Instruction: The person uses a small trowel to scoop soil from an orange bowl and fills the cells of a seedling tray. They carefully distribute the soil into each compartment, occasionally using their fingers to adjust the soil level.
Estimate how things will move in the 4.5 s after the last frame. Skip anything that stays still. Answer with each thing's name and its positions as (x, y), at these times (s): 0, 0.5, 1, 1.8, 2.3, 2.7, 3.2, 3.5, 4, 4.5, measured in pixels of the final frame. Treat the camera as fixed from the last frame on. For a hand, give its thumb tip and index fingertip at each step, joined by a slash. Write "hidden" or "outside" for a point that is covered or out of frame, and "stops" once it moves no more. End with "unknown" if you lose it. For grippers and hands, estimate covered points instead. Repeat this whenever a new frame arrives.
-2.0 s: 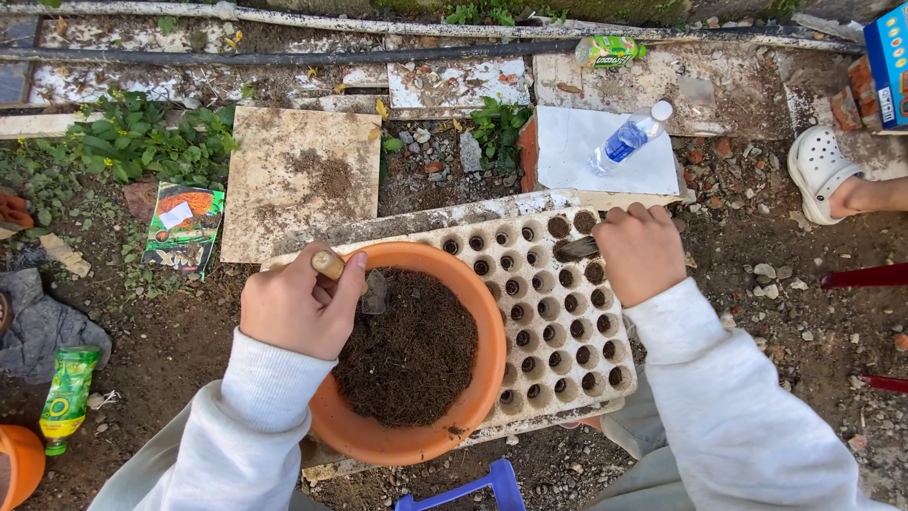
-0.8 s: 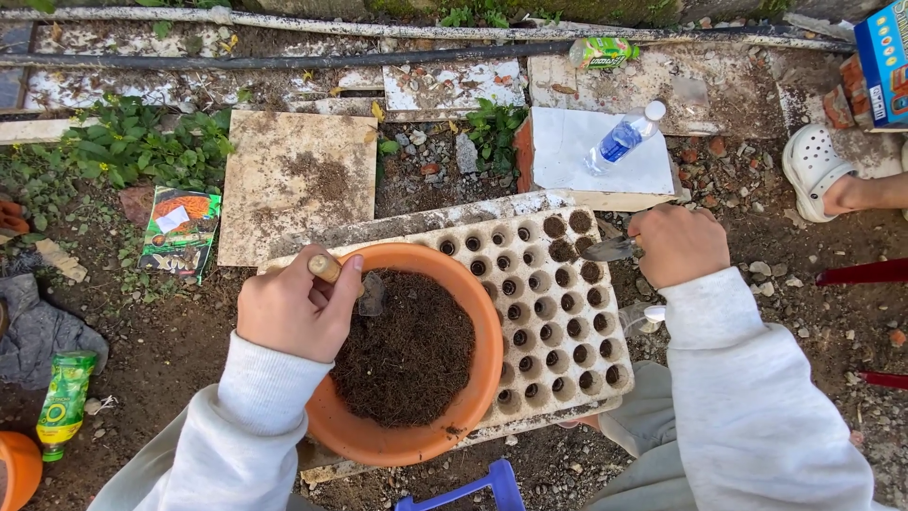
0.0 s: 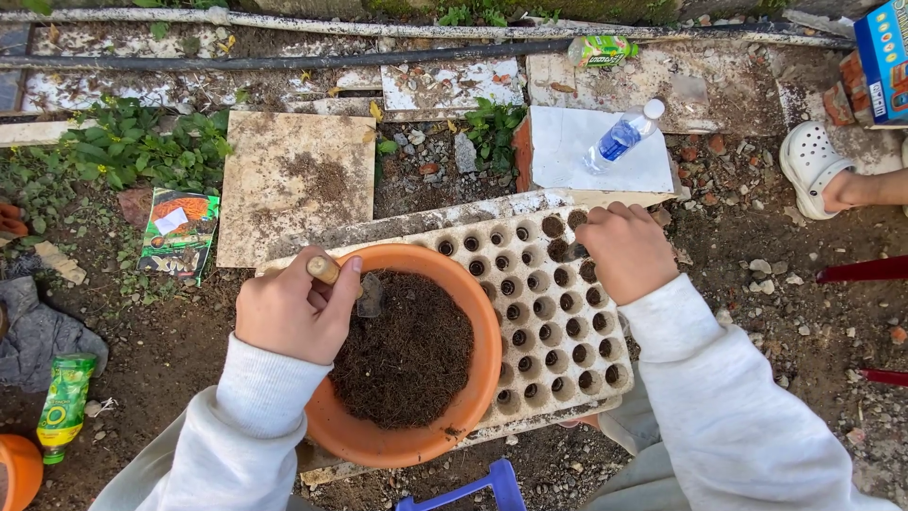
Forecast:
small narrow trowel with wooden handle: (582, 250) (598, 230) (594, 259) (596, 257) (588, 267) (598, 248) (569, 221) (566, 219) (651, 214) (630, 188)
right hand: (611, 248)/(589, 247) (630, 243)/(621, 233) (622, 268)/(614, 265) (622, 259)/(615, 265) (621, 272)/(611, 274) (623, 261)/(615, 254) (570, 246)/(578, 247) (572, 247)/(582, 255) (638, 236)/(658, 245) (629, 219)/(622, 207)

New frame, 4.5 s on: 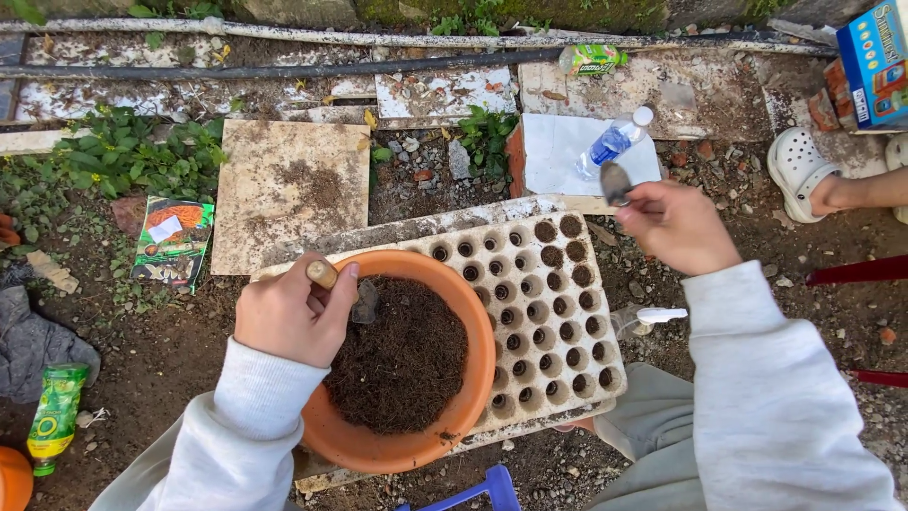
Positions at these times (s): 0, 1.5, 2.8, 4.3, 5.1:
small narrow trowel with wooden handle: (620, 193) (578, 242) (566, 238) (573, 242) (552, 267)
right hand: (619, 223)/(613, 211) (574, 254)/(574, 244) (558, 250)/(573, 262) (561, 250)/(564, 242) (553, 286)/(573, 278)

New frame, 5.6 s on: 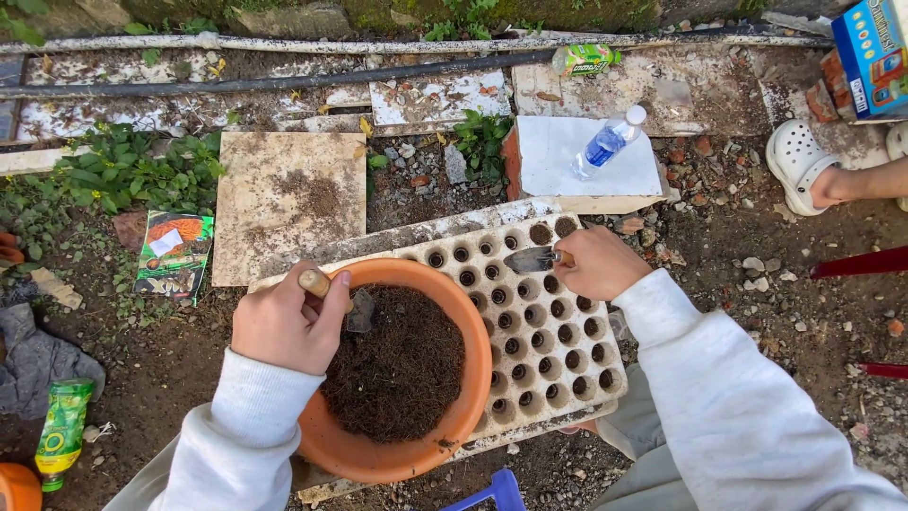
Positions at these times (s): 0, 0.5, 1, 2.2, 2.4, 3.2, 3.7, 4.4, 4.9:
small narrow trowel with wooden handle: (546, 258) (603, 224) (615, 197) (574, 232) (575, 240) (590, 243) (577, 237) stops
small broad shovel with wooden handle: (338, 298) (339, 299) (340, 299) (356, 295) (357, 295) (367, 294) stops
left hand: (339, 273)/(324, 311) (339, 271)/(325, 309) (347, 279)/(325, 306) (373, 271)/(339, 307) (366, 269)/(337, 313) (374, 268)/(348, 306) (372, 269)/(342, 308) stops
right hand: (561, 272)/(580, 281) (602, 245)/(603, 255) (593, 227)/(600, 232) (572, 238)/(592, 261) (572, 248)/(583, 254) (582, 244)/(572, 249) (571, 243)/(589, 266) (574, 246)/(578, 240) (566, 249)/(574, 248)

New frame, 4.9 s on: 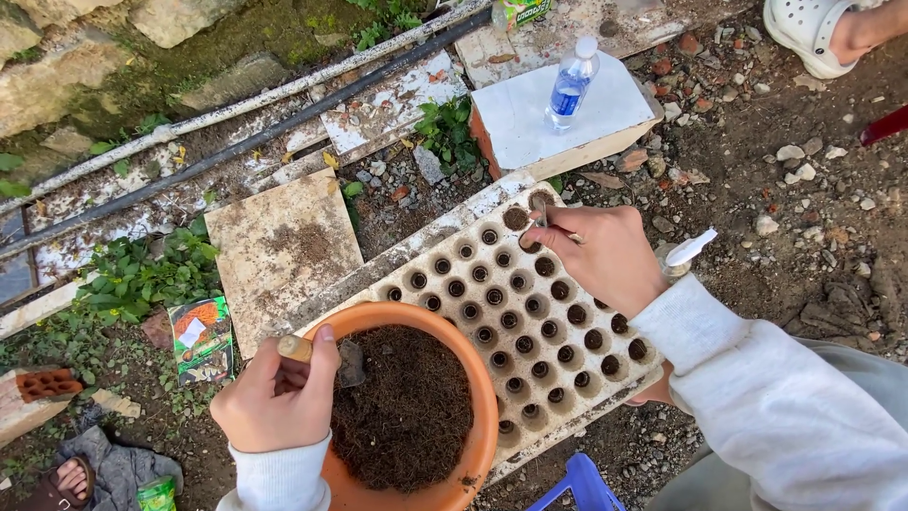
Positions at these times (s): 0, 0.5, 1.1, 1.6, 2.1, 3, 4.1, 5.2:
right hand: (527, 237)/(541, 230) (534, 227)/(557, 230) (535, 223)/(543, 219) (534, 229)/(532, 233) (528, 229)/(567, 251) (533, 230)/(551, 220) (531, 234)/(545, 226) (530, 233)/(555, 245)

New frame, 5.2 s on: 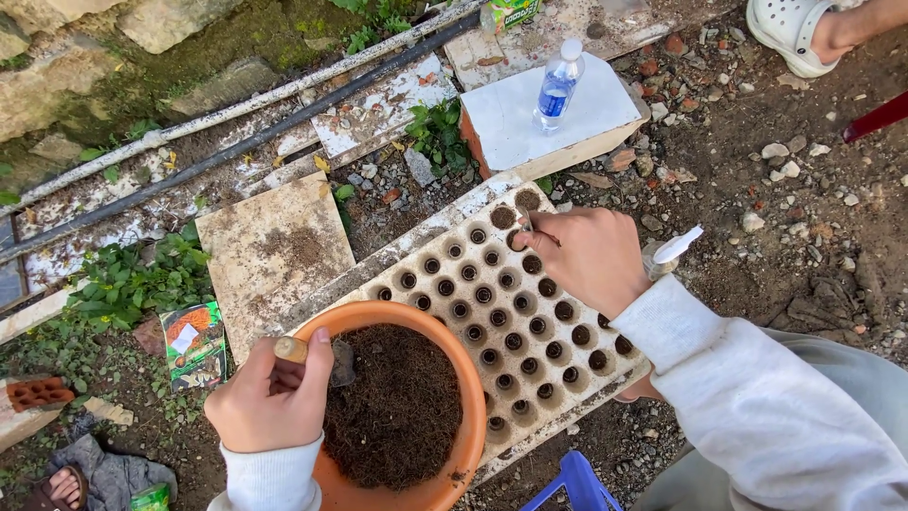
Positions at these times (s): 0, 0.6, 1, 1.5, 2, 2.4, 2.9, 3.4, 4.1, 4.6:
right hand: (516, 231)/(541, 242) (518, 227)/(529, 215) (511, 235)/(523, 222) (520, 223)/(530, 214) (519, 235)/(525, 218) (519, 218)/(527, 219) (516, 229)/(531, 224) (514, 235)/(522, 221) (517, 227)/(551, 240) (518, 225)/(527, 211)

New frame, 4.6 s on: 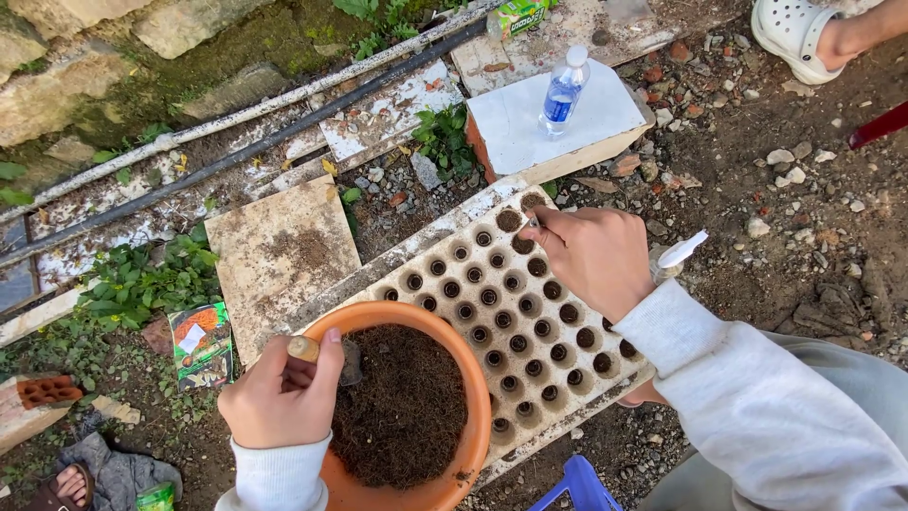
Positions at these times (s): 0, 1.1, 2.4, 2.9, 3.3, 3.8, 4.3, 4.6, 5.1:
small narrow trowel with wooden handle: (529, 220) (535, 224) (537, 222) (531, 229) (526, 231) (533, 227) (528, 225) (525, 228) (461, 255)
small broad shovel with wooden handle: (328, 358) (326, 356) (328, 357) (328, 357) (326, 358) (327, 357) (326, 359) (327, 359) (321, 385)
left hand: (330, 334)/(309, 379) (322, 334)/(312, 378) (325, 333)/(313, 378) (325, 334)/(315, 373) (326, 334)/(314, 379) (329, 333)/(315, 376) (328, 335)/(313, 381) (333, 337)/(314, 380) (314, 344)/(315, 396)
right hand: (524, 227)/(533, 213) (535, 230)/(535, 213) (533, 226)/(550, 236) (536, 235)/(533, 220) (523, 232)/(536, 241) (525, 237)/(540, 232) (526, 230)/(533, 216) (520, 237)/(525, 221) (490, 246)/(466, 237)

